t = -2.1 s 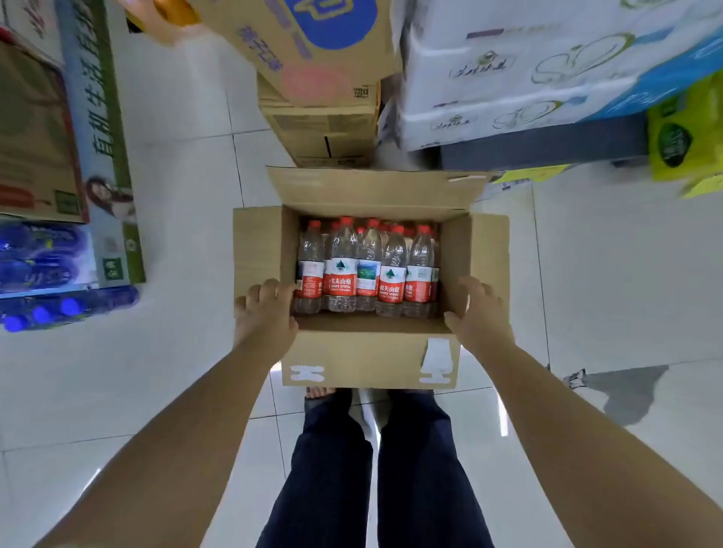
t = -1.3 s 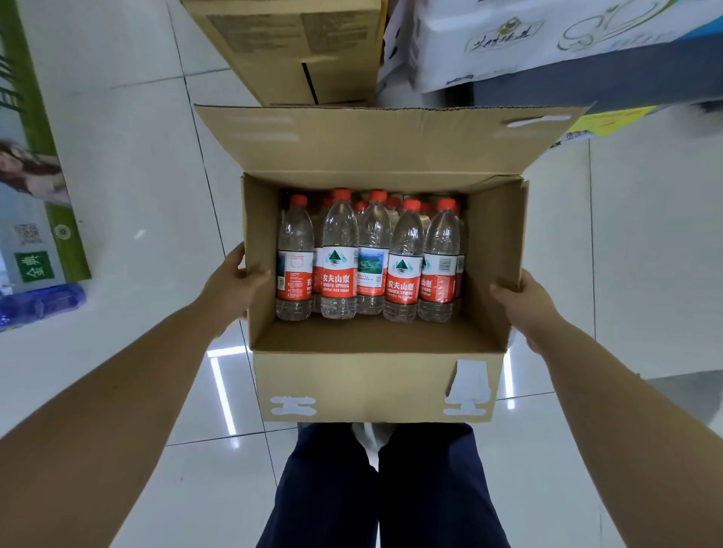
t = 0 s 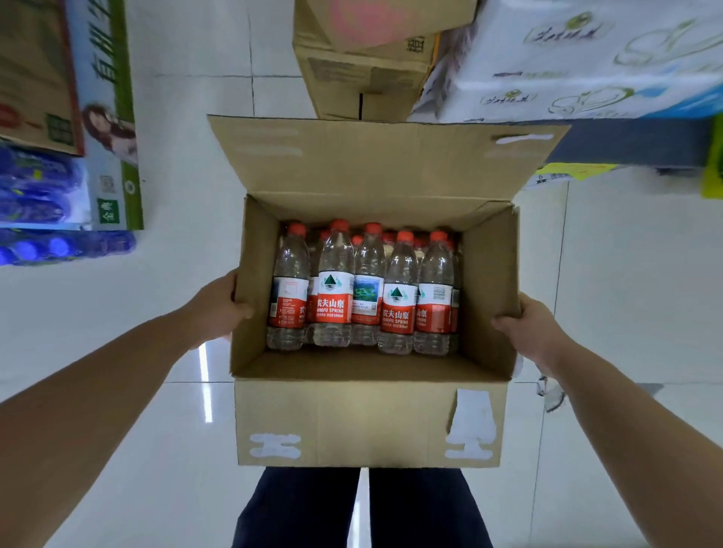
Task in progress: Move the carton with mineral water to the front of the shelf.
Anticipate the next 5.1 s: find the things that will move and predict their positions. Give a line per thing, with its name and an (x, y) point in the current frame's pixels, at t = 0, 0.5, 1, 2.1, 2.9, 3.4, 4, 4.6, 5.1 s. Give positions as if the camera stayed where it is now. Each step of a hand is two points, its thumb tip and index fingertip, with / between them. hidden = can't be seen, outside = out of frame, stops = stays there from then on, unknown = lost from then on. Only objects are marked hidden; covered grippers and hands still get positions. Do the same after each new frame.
open cardboard carton: (375, 294) (238, 467) hidden hidden hidden hidden hidden hidden hidden
left hand: (256, 309)/(255, 277) outside unknown
right hand: (498, 323)/(490, 305) (717, 480)/(634, 382) unknown

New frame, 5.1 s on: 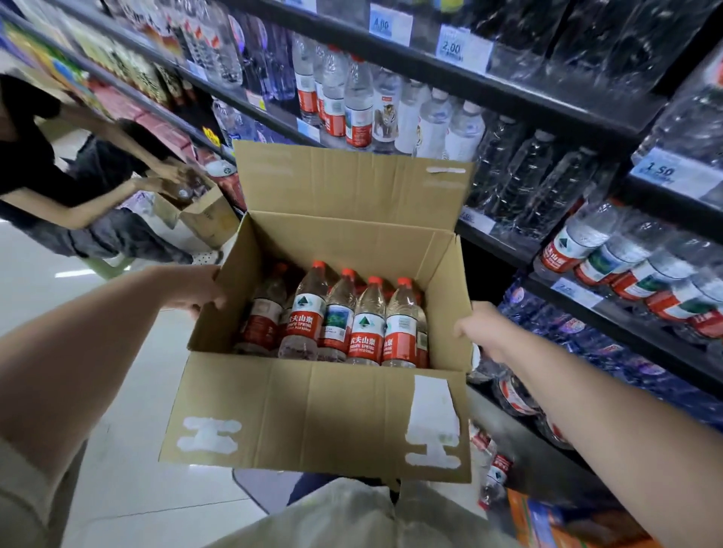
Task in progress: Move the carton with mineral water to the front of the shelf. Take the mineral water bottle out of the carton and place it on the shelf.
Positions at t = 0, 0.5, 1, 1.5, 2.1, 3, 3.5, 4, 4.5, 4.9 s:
open cardboard carton: (336, 303) (351, 267) (364, 272) (353, 320) (353, 354) (352, 359) (347, 358) (350, 352) stops
red-capped water bottle: (306, 313) (306, 313) (306, 313) (306, 313) (306, 313) (306, 313) (306, 313) (306, 313) (333, 321) (332, 323)
red-capped water bottle: (338, 316) (338, 316) (338, 316) (338, 316) (338, 316) (338, 316) (338, 316) (338, 316) (346, 343) (347, 343)
left hand: (219, 310)/(234, 289) (255, 255)/(272, 245) (287, 243)/(301, 239) (294, 289)/(306, 284) (314, 331)/(318, 325) (312, 337)/(319, 330) (330, 315)/(331, 311) (339, 350)/(339, 344) (345, 358)/(338, 351) (333, 348)/(331, 344)
right hand: (457, 337)/(453, 325) (455, 312)/(450, 303) (440, 331)/(437, 328) (403, 365)/(412, 367) (395, 394)/(399, 391) (387, 398)/(391, 395) (395, 379)/(404, 371) (353, 356)/(356, 350) (349, 363)/(357, 362) (344, 361)/(360, 361)

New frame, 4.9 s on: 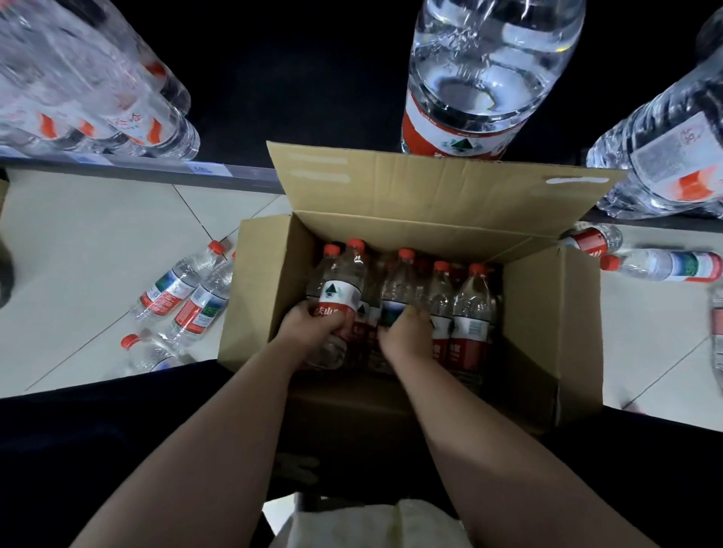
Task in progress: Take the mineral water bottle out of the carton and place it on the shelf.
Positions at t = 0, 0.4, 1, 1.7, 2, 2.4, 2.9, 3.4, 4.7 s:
red-capped water bottle: (338, 303) (341, 306) (366, 309) hidden hidden outside outside outside outside
red-capped water bottle: (395, 307) (382, 309) (445, 323) hidden hidden hidden outside outside outside
left hand: (346, 320)/(337, 313) (348, 322)/(326, 306) (381, 336)/(359, 318) unknown
right hand: (381, 325)/(410, 303) (363, 326)/(388, 319) (413, 334)/(417, 327) unknown

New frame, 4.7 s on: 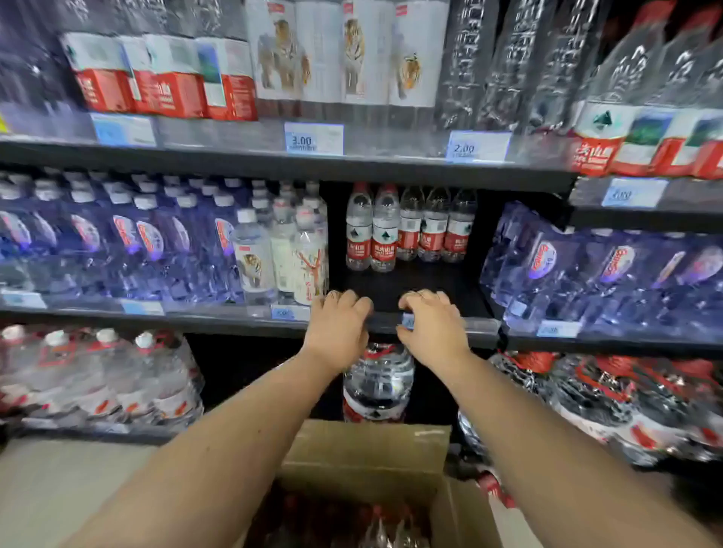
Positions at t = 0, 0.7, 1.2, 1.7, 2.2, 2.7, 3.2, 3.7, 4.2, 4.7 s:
red-capped water bottle: (279, 545) (279, 545) (279, 545) (284, 547) outside (310, 543) (329, 529) (367, 363) (390, 257) (400, 253)
red-capped water bottle: hidden outside outside outside outside outside (373, 521) (426, 364) (444, 261) (438, 255)
left hand: (363, 329)/(366, 307) outside/(307, 540) outside/(268, 546) outside/(267, 547) outside outside/(303, 537) (341, 517)/(334, 506) (395, 372)/(378, 349) (421, 256)/(378, 248) (414, 266)/(394, 247)
right hand: (397, 326)/(401, 306) outside outside outside outside outside (361, 530)/(380, 509) (411, 383)/(434, 356) (429, 277)/(449, 261) (426, 278)/(447, 257)

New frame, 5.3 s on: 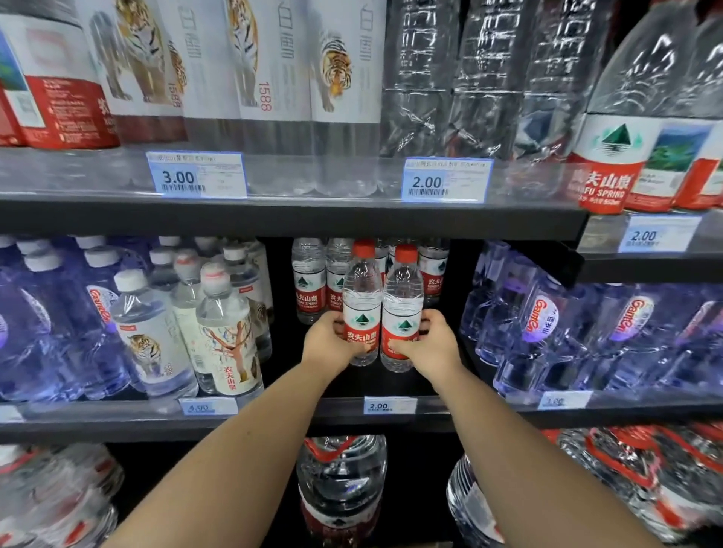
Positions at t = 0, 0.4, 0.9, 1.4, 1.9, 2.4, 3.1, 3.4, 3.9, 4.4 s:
red-capped water bottle: (361, 305) (374, 286) (375, 280) stops
red-capped water bottle: (401, 310) (408, 292) (406, 282) (409, 282) (408, 280) stops
left hand: (369, 348)/(347, 320) (372, 319)/(355, 309) (368, 299)/(355, 305) (369, 301)/(352, 307) (362, 324)/(361, 308) (315, 513)/(308, 468) outside outside outside outside
right hand: (386, 342)/(411, 315) (396, 315)/(417, 302) (393, 302)/(414, 285) (398, 300)/(416, 286) (399, 320)/(408, 296) (354, 542)/(356, 489) outside outside outside outside

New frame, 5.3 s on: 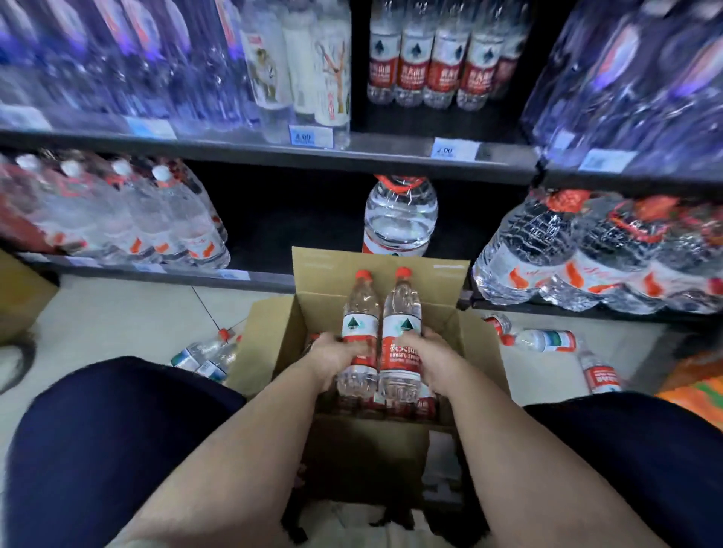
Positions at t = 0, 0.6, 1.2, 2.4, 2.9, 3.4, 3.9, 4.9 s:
red-capped water bottle: (401, 336) (501, 181) (514, 53) (432, 57) (420, 52) (422, 40) (429, 19) hidden
red-capped water bottle: (359, 334) (400, 175) (429, 45) (387, 52) (387, 48) (388, 41) (393, 17) hidden
left hand: (378, 354)/(359, 346) (423, 222)/(383, 187) (453, 72)/(414, 59) (400, 100)/(376, 81) (396, 91)/(375, 76) (399, 91)/(383, 70) (394, 152)/(396, 127) (342, 381)/(338, 363)
right hand: (393, 346)/(396, 336) (467, 207)/(492, 175) (487, 74)/(510, 54) (412, 106)/(436, 85) (406, 91)/(428, 84) (421, 90)/(433, 77) (427, 174)/(433, 146) (371, 384)/(380, 367)

